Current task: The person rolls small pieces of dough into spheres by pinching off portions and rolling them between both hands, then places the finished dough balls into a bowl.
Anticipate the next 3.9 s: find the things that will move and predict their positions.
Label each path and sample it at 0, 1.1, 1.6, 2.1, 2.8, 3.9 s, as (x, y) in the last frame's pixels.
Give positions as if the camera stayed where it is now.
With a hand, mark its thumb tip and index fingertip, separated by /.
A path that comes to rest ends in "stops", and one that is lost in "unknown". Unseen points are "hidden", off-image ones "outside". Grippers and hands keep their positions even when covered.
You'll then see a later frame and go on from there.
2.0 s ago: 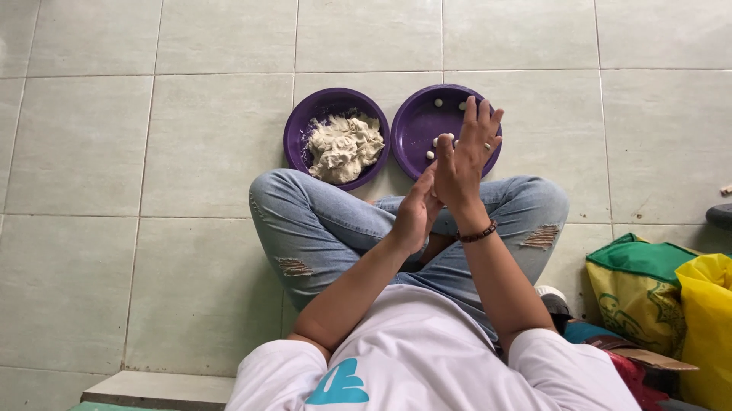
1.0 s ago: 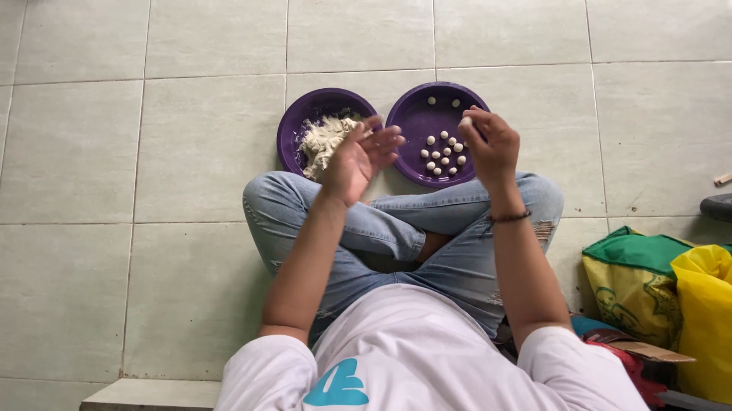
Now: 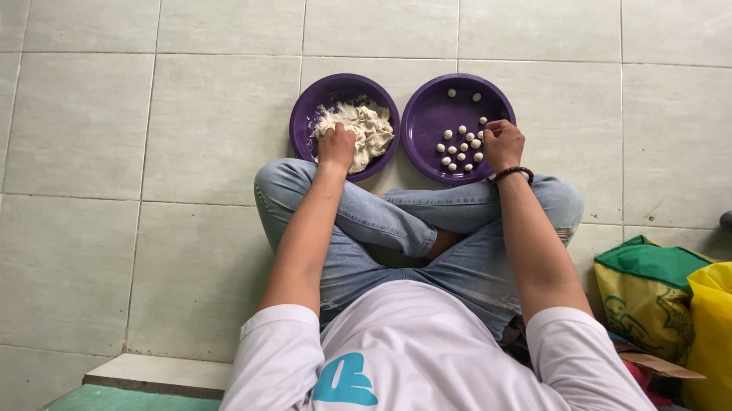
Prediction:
left hand: (350, 145)/(346, 139) (348, 123)/(345, 114) (338, 148)/(343, 149) (340, 143)/(344, 143) (344, 148)/(345, 146) (341, 120)/(336, 111)
right hand: (486, 133)/(487, 128) (470, 139)/(470, 134) (356, 157)/(352, 144) (358, 149)/(357, 147) (356, 153)/(358, 150) (362, 131)/(362, 121)

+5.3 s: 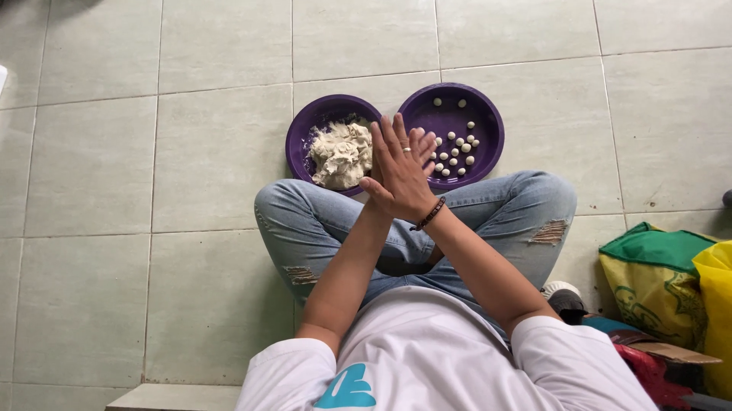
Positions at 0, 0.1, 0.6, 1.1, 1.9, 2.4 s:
left hand: (371, 157)/(395, 125) (371, 154)/(407, 127) (367, 171)/(395, 111) (374, 181)/(407, 127) (369, 183)/(409, 131) (374, 185)/(411, 129)
right hand: (361, 178)/(374, 126) (367, 172)/(379, 120) (381, 196)/(391, 140) (397, 171)/(407, 112) (420, 181)/(418, 118) (445, 193)/(425, 127)

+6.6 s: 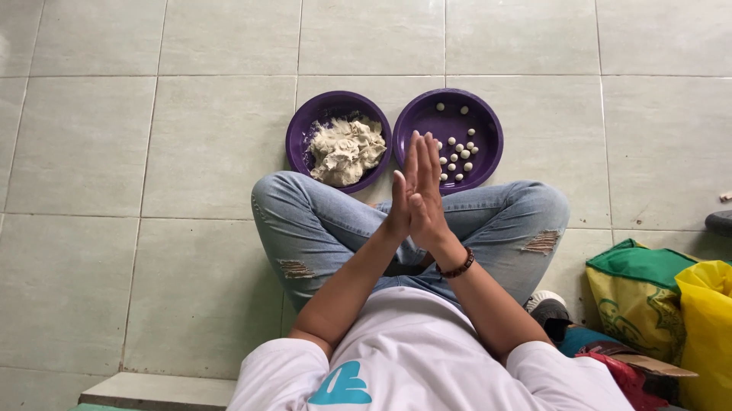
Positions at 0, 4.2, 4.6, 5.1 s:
left hand: (393, 174)/(416, 136) (392, 175)/(418, 121) (390, 170)/(416, 117) (395, 174)/(408, 118)

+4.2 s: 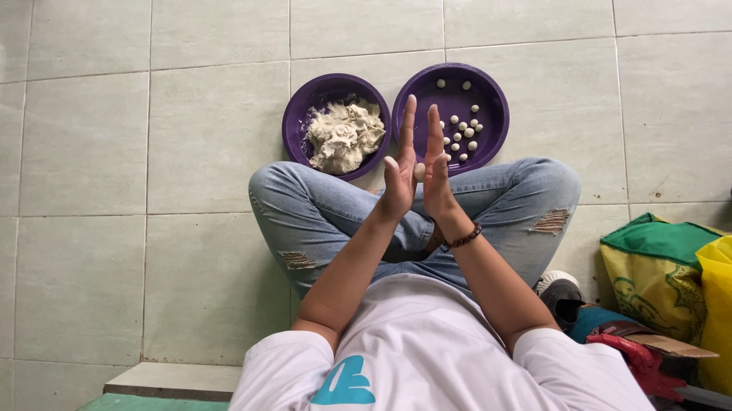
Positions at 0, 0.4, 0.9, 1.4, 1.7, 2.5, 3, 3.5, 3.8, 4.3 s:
small white dough ball: (419, 171) (418, 174) (414, 180) (425, 172) (422, 178) (422, 180) (422, 180) (423, 188) (423, 185) (421, 179)
left hand: (388, 165)/(414, 105) (386, 161)/(412, 102) (391, 164)/(403, 103) (403, 158)/(423, 103) (396, 151)/(417, 97) (405, 155)/(422, 102) (409, 162)/(411, 102) (408, 174)/(413, 107) (402, 166)/(421, 103) (401, 172)/(414, 108)

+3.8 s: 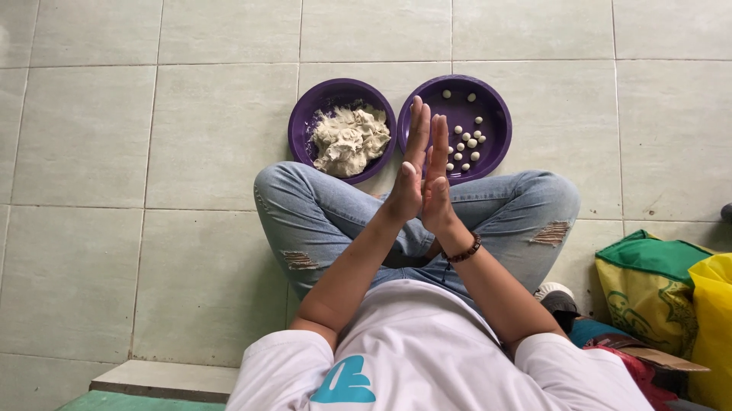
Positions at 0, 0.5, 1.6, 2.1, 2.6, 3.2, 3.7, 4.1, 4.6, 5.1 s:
small white dough ball: (427, 185) (427, 180) hidden hidden (417, 194) (437, 150) (433, 114) stops
left hand: (408, 166)/(428, 106) (407, 172)/(421, 111) (413, 164)/(418, 115) (423, 165)/(423, 123) (384, 137)/(371, 114) (332, 134)/(323, 119) (330, 145)/(334, 151) (332, 144)/(337, 149) (327, 134)/(328, 130) (325, 127)/(318, 125)

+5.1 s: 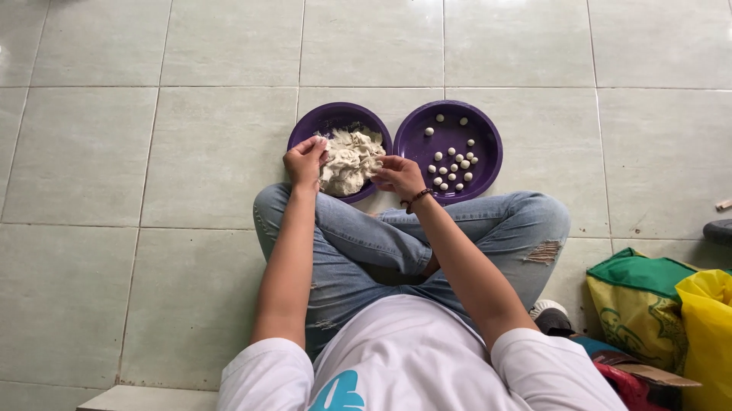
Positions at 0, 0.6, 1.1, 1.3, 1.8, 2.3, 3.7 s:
small piece of white dough: (321, 144) (389, 161) hidden hidden hidden hidden hidden
left hand: (325, 139)/(318, 137) (387, 157)/(385, 156) (377, 140)/(407, 142) (368, 143)/(401, 143) (386, 156)/(422, 141) (400, 190)/(420, 139) (397, 187)/(423, 143)
right hand: (377, 168)/(378, 156) (392, 172)/(395, 154) (387, 186)/(386, 176) (390, 192)/(390, 168) (396, 216)/(404, 153) (405, 186)/(426, 118) (434, 207)/(436, 128)

